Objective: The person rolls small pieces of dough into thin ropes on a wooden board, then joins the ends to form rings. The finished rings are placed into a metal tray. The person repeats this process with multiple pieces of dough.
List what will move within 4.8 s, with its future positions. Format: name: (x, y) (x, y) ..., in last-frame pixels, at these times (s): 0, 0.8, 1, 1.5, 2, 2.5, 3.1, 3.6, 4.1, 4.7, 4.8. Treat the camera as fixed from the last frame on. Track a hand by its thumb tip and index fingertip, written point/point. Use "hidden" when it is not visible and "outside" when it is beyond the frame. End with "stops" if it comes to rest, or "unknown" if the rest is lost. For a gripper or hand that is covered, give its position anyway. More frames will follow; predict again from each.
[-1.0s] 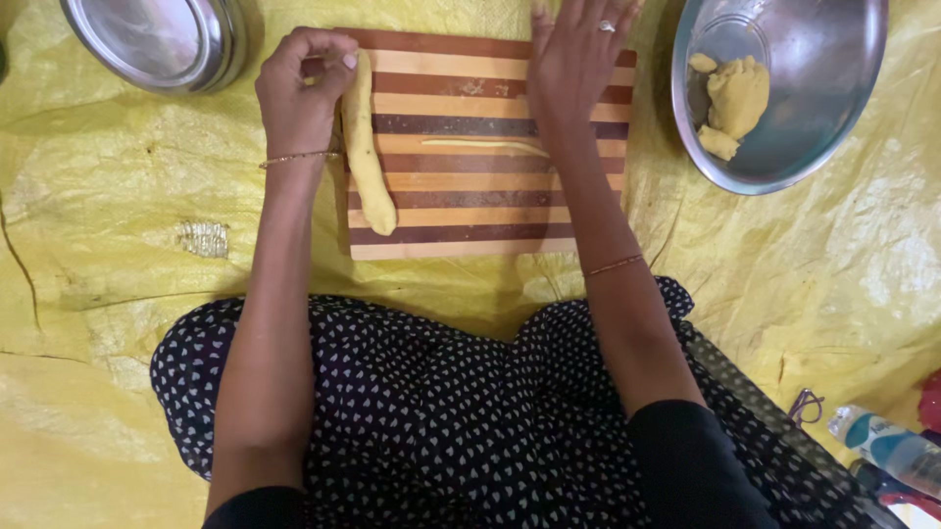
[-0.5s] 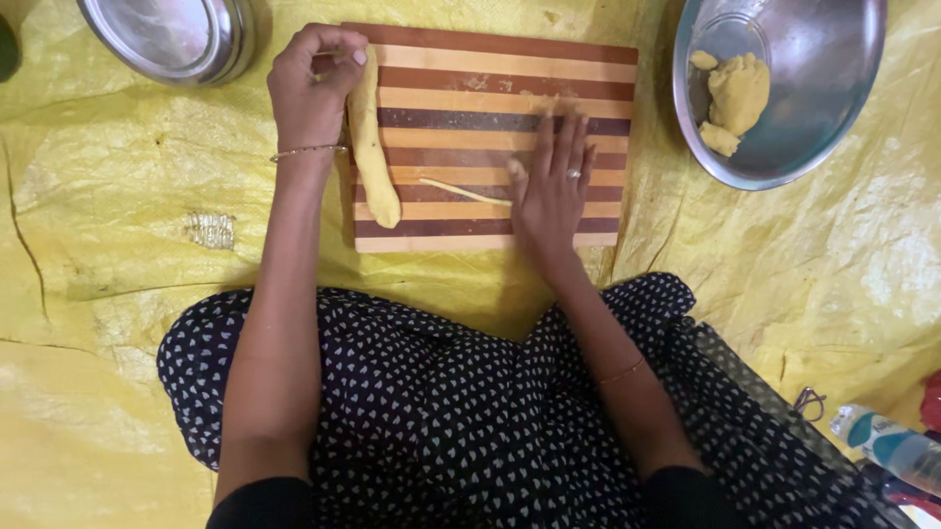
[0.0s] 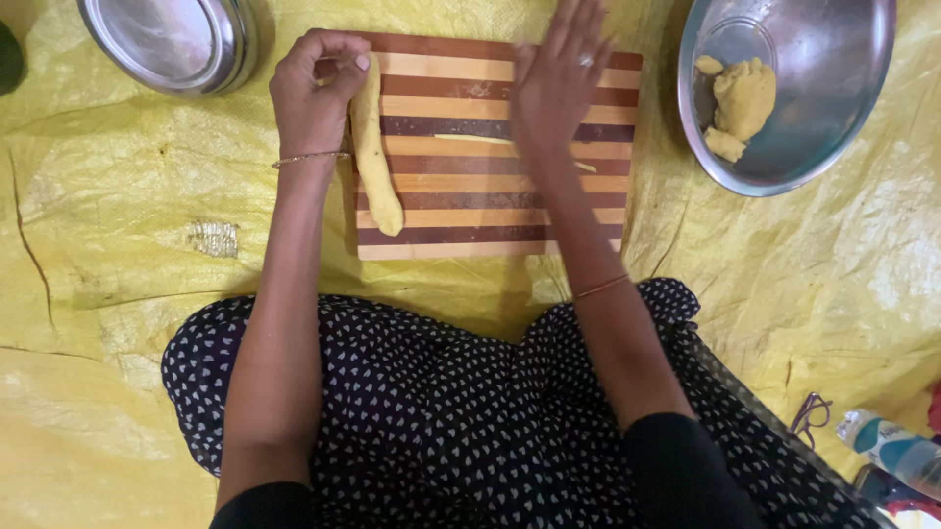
thin dough rope: (510, 143) (516, 147) (513, 155) (511, 174) (486, 162) (482, 156) (501, 203) (487, 150) (495, 169) (503, 176) (500, 179)
left hand: (365, 60)/(362, 50) (367, 58)/(364, 50) (368, 57)/(365, 50) (370, 60)/(363, 52) (369, 61)/(365, 53) (365, 61)/(362, 53) (366, 61)/(362, 53) (363, 63)/(359, 54) (480, 133)/(483, 126) (457, 175)/(460, 156) (453, 174)/(456, 155)
right hand: (523, 33)/outside (536, 22)/outside (529, 56)/(574, 6) (527, 100)/(567, 50) (493, 76)/(533, 28) (485, 53)/(532, 4) (409, 133)/(446, 80) (485, 94)/(505, 57) (498, 171)/(498, 168) (512, 180)/(514, 168) (509, 187)/(512, 161)

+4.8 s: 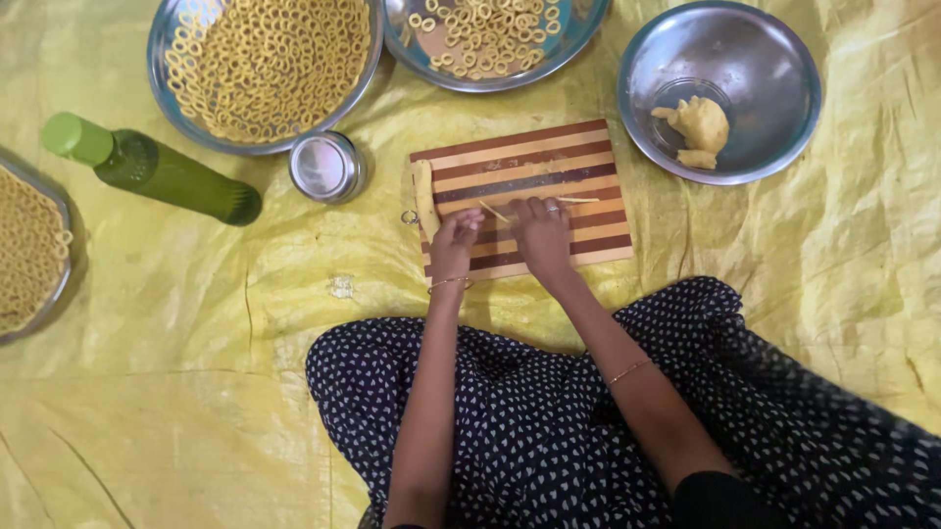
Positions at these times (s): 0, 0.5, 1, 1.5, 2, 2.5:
left hand: (475, 222)/(477, 210) (482, 214)/(486, 207) (495, 239)/(500, 231) (491, 219)/(493, 216) (495, 215)/(496, 209) (496, 221)/(501, 208)

